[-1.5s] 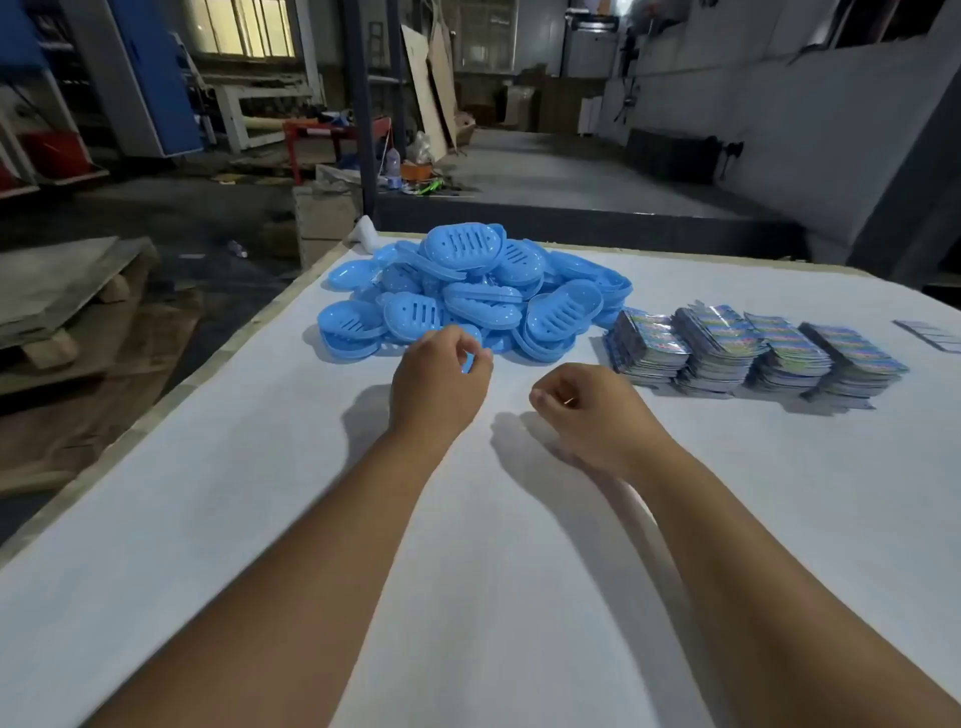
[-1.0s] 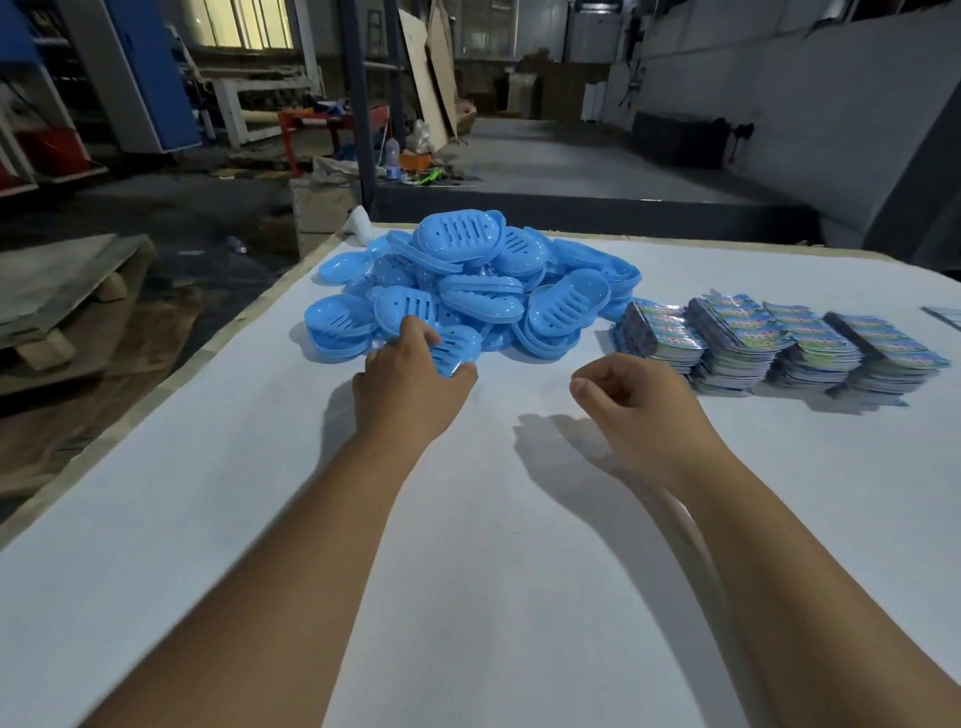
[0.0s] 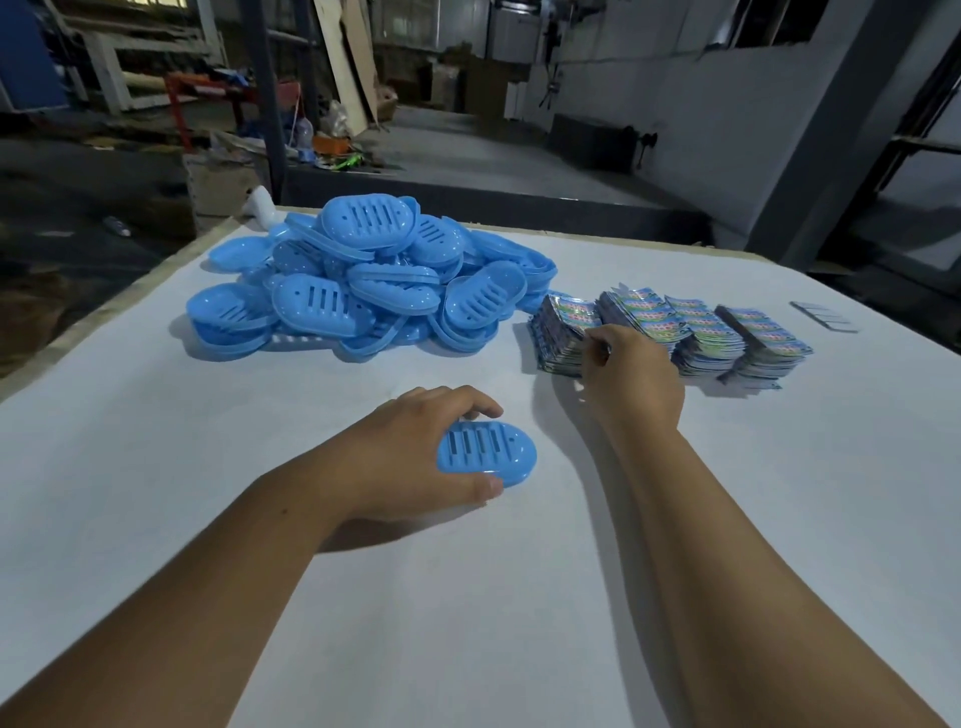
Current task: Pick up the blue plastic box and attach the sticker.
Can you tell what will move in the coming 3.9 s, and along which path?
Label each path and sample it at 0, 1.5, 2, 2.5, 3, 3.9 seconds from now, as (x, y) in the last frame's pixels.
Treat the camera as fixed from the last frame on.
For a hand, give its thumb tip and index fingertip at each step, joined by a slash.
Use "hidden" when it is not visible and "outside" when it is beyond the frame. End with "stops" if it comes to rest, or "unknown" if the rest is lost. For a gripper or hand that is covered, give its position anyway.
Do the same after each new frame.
sheet of colorful stickers: (575, 315) (459, 389) (453, 393) (431, 389) (340, 432) hidden
small colorful sticker: hidden (463, 342) (457, 345) (459, 345) (475, 356) (462, 369)
small colorful sticker: hidden (465, 370) (450, 371) (436, 372) (353, 417) hidden
small colorful sticker: hidden (467, 401) (450, 401) (435, 401) (346, 438) hidden
left hand: (502, 487)/(501, 412) (424, 340)/(437, 360) (438, 341)/(453, 358) (394, 348)/(412, 374) (324, 372)/(300, 382) (457, 356)/(462, 367)
right hand: (605, 349)/(589, 350) (483, 342)/(498, 341) (460, 339)/(459, 349) (480, 344)/(478, 366) (483, 349)/(493, 368) (467, 366)/(481, 385)

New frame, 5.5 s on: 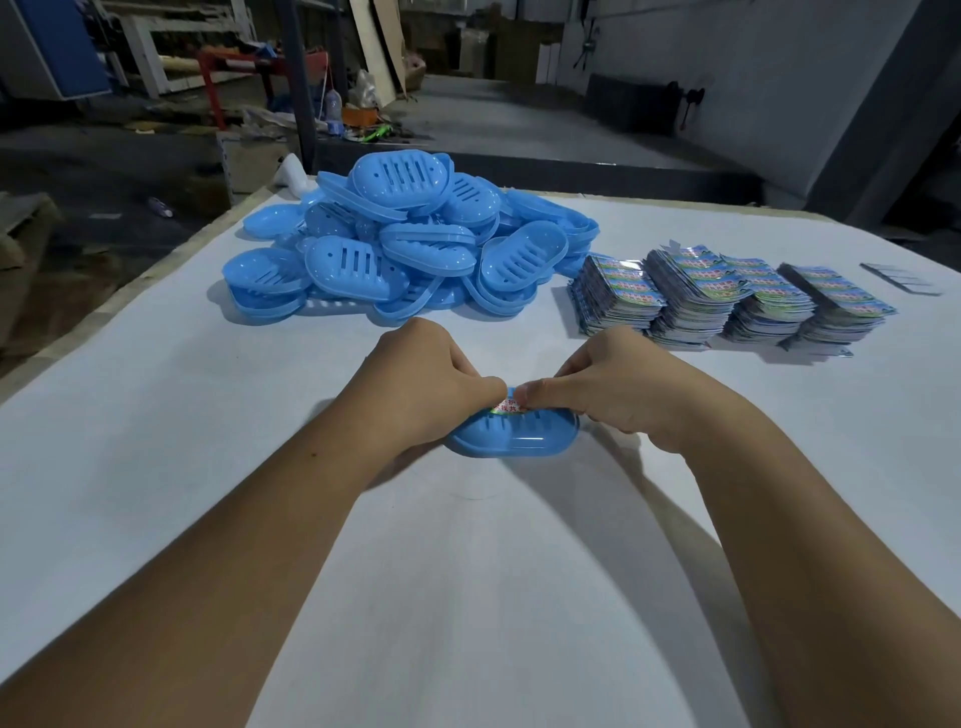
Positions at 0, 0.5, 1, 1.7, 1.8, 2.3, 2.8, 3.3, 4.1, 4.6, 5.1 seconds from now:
blue slotted plastic soap box: (512, 425) (512, 425) (510, 421) (931, 411) outside outside stops
blue slotted plastic soap box: (356, 269) (356, 269) (356, 269) (356, 269) (356, 269) (356, 269) (356, 269) (350, 273) (392, 305) (516, 415) (517, 415)
small colorful sticker: (509, 405) (510, 407) (511, 407) (943, 411) outside hidden hidden hidden hidden hidden hidden
left hand: (501, 393)/(482, 411) (501, 389)/(475, 408) (500, 359)/(469, 374) (425, 354)/(394, 352) unknown
right hand: (507, 398)/(576, 417) (506, 402)/(565, 420) (514, 391)/(534, 377) (883, 410)/(943, 383) outside (852, 320)/(858, 344) (494, 325)/(508, 346) (492, 335)/(500, 354) (521, 306)/(540, 339) (543, 305)/(556, 341) (533, 321)/(538, 346)

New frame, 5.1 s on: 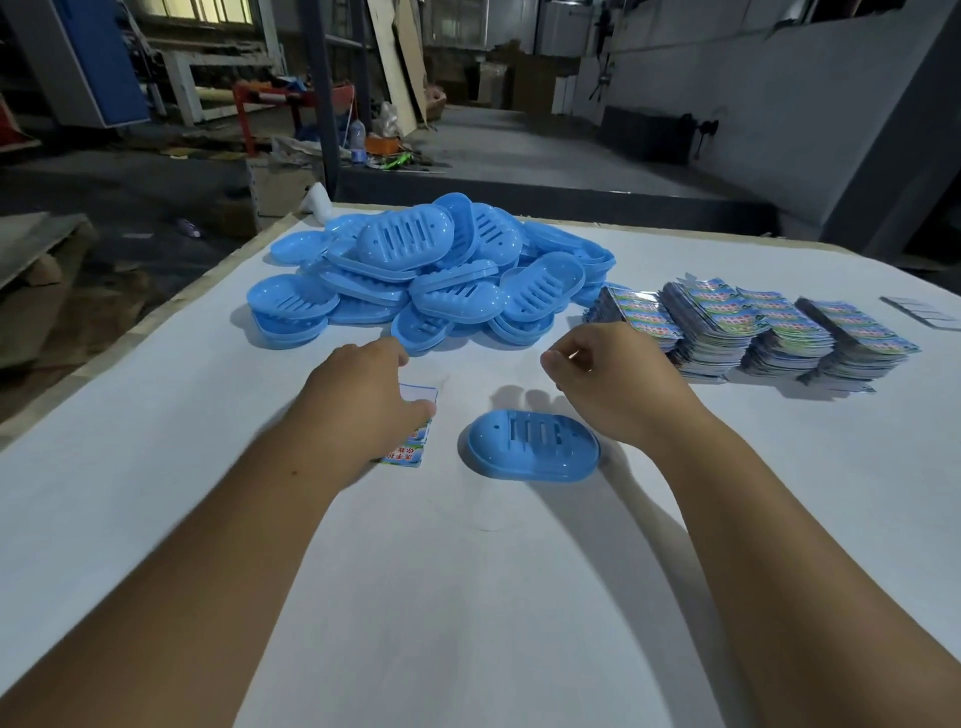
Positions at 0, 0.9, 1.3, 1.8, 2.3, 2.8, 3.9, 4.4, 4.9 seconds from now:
sheet of colorful stickers: (408, 425) (489, 349) (493, 349) (501, 351) (486, 351) (486, 348) (435, 432) stops
small colorful sticker: hidden (491, 335) (496, 336) (502, 338) (495, 339) (498, 340) (526, 368) (514, 365) (512, 365)
left hand: (433, 404)/(400, 357) (444, 309)/(436, 284) (456, 312)/(438, 280) (485, 328)/(461, 288) (492, 331)/(470, 299) (486, 322)/(458, 298) (460, 343)/(453, 353) (514, 358)/(510, 366) (493, 356)/(494, 370)
right hand: (551, 352)/(556, 376) (518, 339)/(521, 365) (525, 337)/(527, 368) (509, 333)/(522, 349) (497, 337)/(494, 345) (511, 334)/(500, 355) (540, 359)/(540, 384) (522, 359)/(525, 383) (534, 357)/(537, 385)

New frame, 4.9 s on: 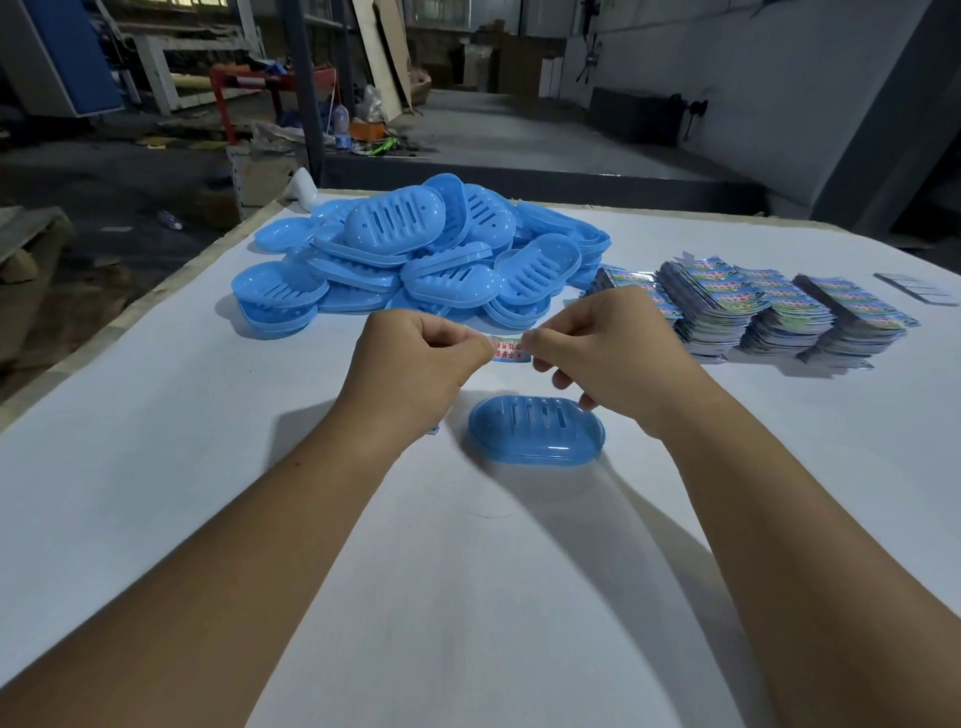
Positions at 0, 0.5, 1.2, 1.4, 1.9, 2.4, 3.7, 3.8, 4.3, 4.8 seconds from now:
blue slotted plastic soap box: (536, 431) (536, 431) (536, 431) (536, 431) (536, 431) (536, 431) (534, 435) (536, 432) (955, 421) outside
small colorful sticker: (509, 348) (518, 353) (541, 410) (539, 410) (537, 413) (537, 415) (536, 415) (535, 413) (956, 422) hidden
left hand: (488, 339)/(490, 353) (494, 340)/(483, 361) (534, 391)/(519, 405) (530, 388)/(518, 397) (521, 389)/(493, 415) (524, 392)/(490, 415) (498, 340)/(476, 370) (493, 336)/(468, 366) (465, 375)/(435, 389) (448, 376)/(436, 383)
right hand: (531, 340)/(535, 368) (545, 343)/(551, 371) (545, 398)/(592, 422) (540, 402)/(585, 423) (540, 409)/(586, 429) (541, 411)/(583, 427) (521, 462)/(511, 387) (515, 474)/(502, 380) (882, 416)/(940, 400) outside

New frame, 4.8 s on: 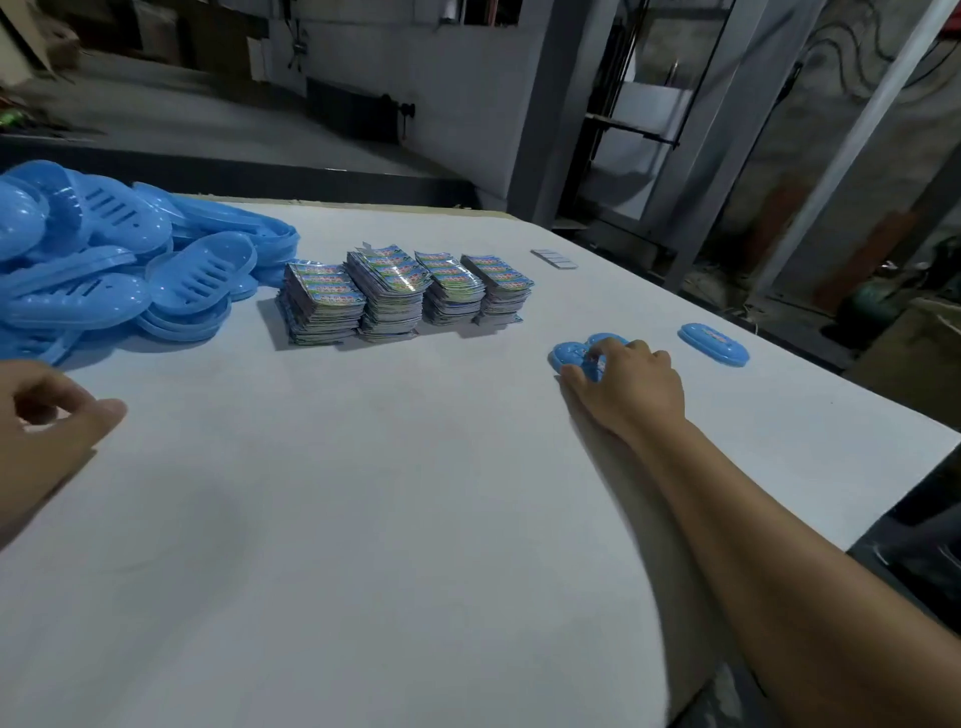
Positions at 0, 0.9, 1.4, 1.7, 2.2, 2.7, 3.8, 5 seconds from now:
blue slotted plastic soap box: (586, 362) (493, 370) stops
blue slotted plastic soap box: (75, 302) (75, 302) (75, 302) (73, 289) (203, 392) (201, 419) stops
sheet of colorful stickers: hidden (32, 457) (32, 457) (32, 457) (32, 457) (13, 458) (129, 337) (129, 352)
small colorful sticker: hidden hidden hidden hidden hidden hidden (161, 351) (150, 369)
left hand: (113, 414)/(96, 426) (64, 400)/(36, 416) (52, 376)/(30, 399) (40, 378)/(17, 400) (93, 418)/(0, 398) (90, 448)/(3, 383) (104, 354)/(81, 314) (103, 358)/(60, 323)
right hand: (569, 365)/(591, 356) (147, 336)/(161, 347) (101, 332)/(112, 283) (74, 299)/(96, 274) (247, 411)/(235, 377) (220, 406)/(209, 368) (174, 359)/(221, 335) (165, 357)/(166, 382)

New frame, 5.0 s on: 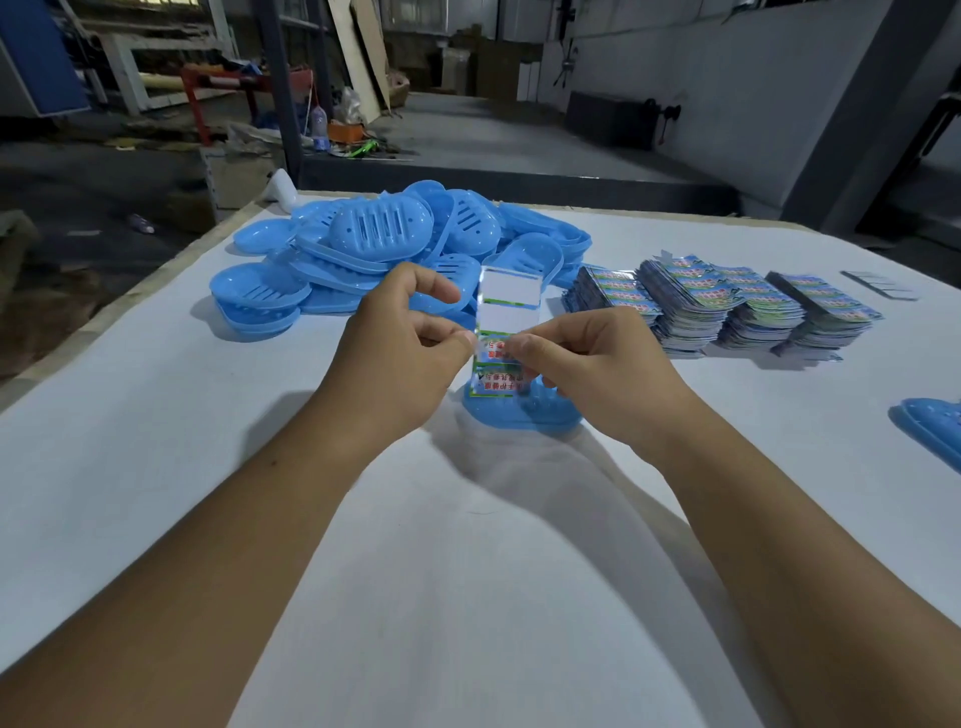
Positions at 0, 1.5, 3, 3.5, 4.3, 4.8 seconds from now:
sheet of colorful stickers: (503, 333) (457, 351) (438, 424) (438, 424) hidden hidden
small colorful sticker: (500, 348) (496, 357) (506, 350) (522, 356) (531, 381) (532, 383)
left hand: (469, 333)/(454, 301) (425, 351)/(393, 316) (499, 328)/(491, 355) (502, 343)/(491, 371) (511, 367)/(485, 388) (513, 372)/(489, 394)
right hand: (512, 340)/(509, 362) (512, 355)/(535, 381) (511, 337)/(520, 366) (534, 349)/(557, 375) (545, 373)/(572, 385) (544, 376)/(561, 388)

